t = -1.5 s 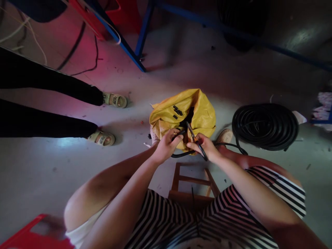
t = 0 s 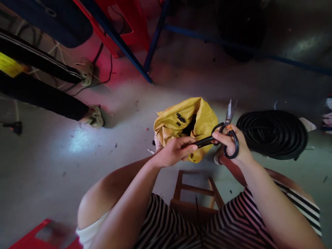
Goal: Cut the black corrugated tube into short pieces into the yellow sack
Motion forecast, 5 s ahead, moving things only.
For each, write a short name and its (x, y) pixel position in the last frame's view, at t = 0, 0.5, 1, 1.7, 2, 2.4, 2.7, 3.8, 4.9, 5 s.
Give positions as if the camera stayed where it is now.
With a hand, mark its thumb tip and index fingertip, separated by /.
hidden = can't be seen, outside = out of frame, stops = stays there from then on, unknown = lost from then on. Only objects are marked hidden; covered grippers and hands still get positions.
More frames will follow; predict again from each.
black-handled scissors: (227, 129) (229, 138) (215, 152) (211, 150) (211, 150) (211, 150) (209, 151) (204, 156) (197, 155) (197, 154)
black corrugated tube: (202, 142) (198, 127) (198, 130) (198, 136) (197, 135) (198, 136) (197, 139) (193, 147) (184, 151) (184, 151)
left hand: (198, 146)/(196, 151) (191, 137)/(191, 135) (191, 138)/(190, 137) (192, 142)/(192, 139) (191, 142)/(192, 139) (192, 145)/(193, 142) (191, 147)/(195, 142) (193, 151)/(190, 156) (184, 146)/(181, 154) (184, 147)/(182, 153)
right hand: (212, 133)/(219, 133) (219, 138)/(220, 139) (203, 155)/(209, 153) (201, 152)/(207, 150) (200, 152)/(206, 150) (199, 152)/(205, 151) (199, 155)/(205, 152) (192, 163)/(197, 151) (187, 160)/(198, 156) (187, 160)/(198, 156)

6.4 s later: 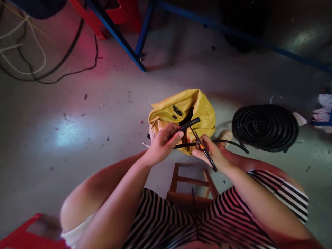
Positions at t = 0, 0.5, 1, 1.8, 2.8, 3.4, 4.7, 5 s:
black corrugated tube: (187, 125) (190, 133) (190, 132) (190, 133) (185, 140) (185, 148) (188, 127) (190, 129)
left hand: (183, 132)/(181, 135) (190, 138)/(188, 139) (189, 137)/(188, 138) (189, 138)/(188, 138) (184, 145)/(187, 144) (189, 151)/(187, 147) (182, 133)/(183, 134) (184, 136)/(184, 138)
right hand: (192, 152)/(200, 148) (191, 149)/(197, 146) (191, 150)/(200, 146) (190, 150)/(197, 145) (186, 156)/(198, 148) (186, 152)/(196, 144) (193, 148)/(201, 146) (194, 145)/(203, 144)

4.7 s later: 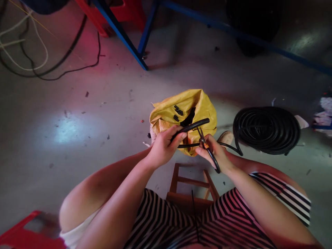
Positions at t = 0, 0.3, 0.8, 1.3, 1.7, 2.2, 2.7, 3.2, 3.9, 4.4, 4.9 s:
black-handled scissors: (206, 147) (208, 145) (207, 145) (207, 144) (205, 146) (202, 149) (201, 151) (196, 147) (196, 144) (202, 140) (223, 132)
black corrugated tube: (190, 127) (192, 129) (193, 131) (192, 135) (188, 134) (189, 136) (190, 139) (184, 138) (188, 146) (190, 146) (196, 139)
left hand: (185, 134)/(185, 134) (187, 137)/(186, 138) (187, 138)/(186, 140) (188, 141)/(185, 146) (185, 142)/(178, 148) (189, 139)/(189, 140) (189, 142)/(189, 145) (186, 140)/(183, 145) (190, 154)/(191, 144) (197, 154)/(199, 134) (199, 141)/(197, 144)
right hand: (195, 149)/(203, 147) (196, 146)/(205, 145) (196, 147)/(203, 145) (195, 147)/(203, 144) (193, 148)/(205, 148) (190, 153)/(200, 147) (189, 155)/(198, 145) (186, 152)/(199, 148) (188, 151)/(197, 144) (191, 148)/(200, 142) (209, 134)/(212, 135)

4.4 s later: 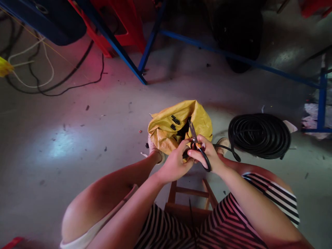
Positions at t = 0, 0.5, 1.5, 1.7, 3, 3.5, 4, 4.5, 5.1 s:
black-handled scissors: (197, 146) (214, 138) (216, 140) (213, 142) (203, 148) (203, 149) (202, 149) (200, 152) (196, 158)
black corrugated tube: (186, 152) (192, 146) (194, 146) (183, 133) (188, 136) (187, 135) (188, 138) (185, 137) (184, 148)
left hand: (193, 160)/(194, 141) (195, 147)/(193, 150) (189, 148)/(187, 154) (175, 142)/(176, 143) (182, 144)/(183, 144) (181, 143)/(182, 145) (183, 145)/(183, 150) (180, 143)/(179, 147) (183, 152)/(182, 156)
right hand: (187, 154)/(195, 148) (202, 140)/(205, 141) (205, 140)/(206, 140) (203, 146)/(206, 143) (192, 153)/(201, 150) (191, 153)/(202, 149) (191, 154)/(201, 151) (189, 156)/(200, 155) (184, 163)/(195, 155)

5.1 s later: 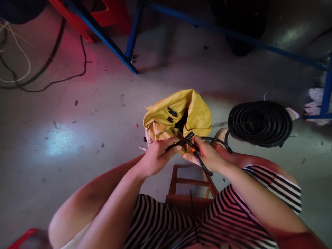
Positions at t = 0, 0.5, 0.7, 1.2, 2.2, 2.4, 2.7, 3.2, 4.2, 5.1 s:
black corrugated tube: (181, 142) (177, 138) (175, 138) (180, 142) (177, 141) (177, 141) (179, 143) (178, 143) hidden (177, 143)
left hand: (181, 146)/(180, 151) (177, 142)/(178, 143) (176, 141)/(177, 143) (179, 146)/(178, 149) (178, 143)/(176, 147) (179, 142)/(176, 146) (181, 145)/(179, 149) (180, 143)/(179, 147) unknown

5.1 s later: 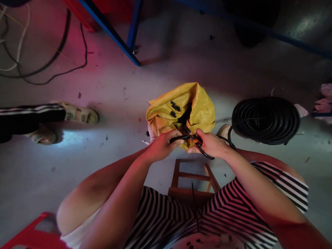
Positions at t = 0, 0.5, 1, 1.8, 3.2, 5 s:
black-handled scissors: (197, 143) (200, 134) (201, 131) (222, 120) (201, 143) (198, 145)
black corrugated tube: (180, 138) (183, 140) (186, 144) (199, 132) (186, 128) (185, 133)
left hand: (183, 141)/(182, 141) (188, 144)/(185, 144) (196, 148)/(194, 143) (191, 138)/(189, 145) (183, 135)/(184, 135) (185, 137)/(188, 137)
right hand: (187, 152)/(195, 140) (187, 143)/(199, 136) (189, 141)/(197, 134) (207, 124)/(215, 123) (190, 147)/(197, 143) (185, 149)/(196, 144)

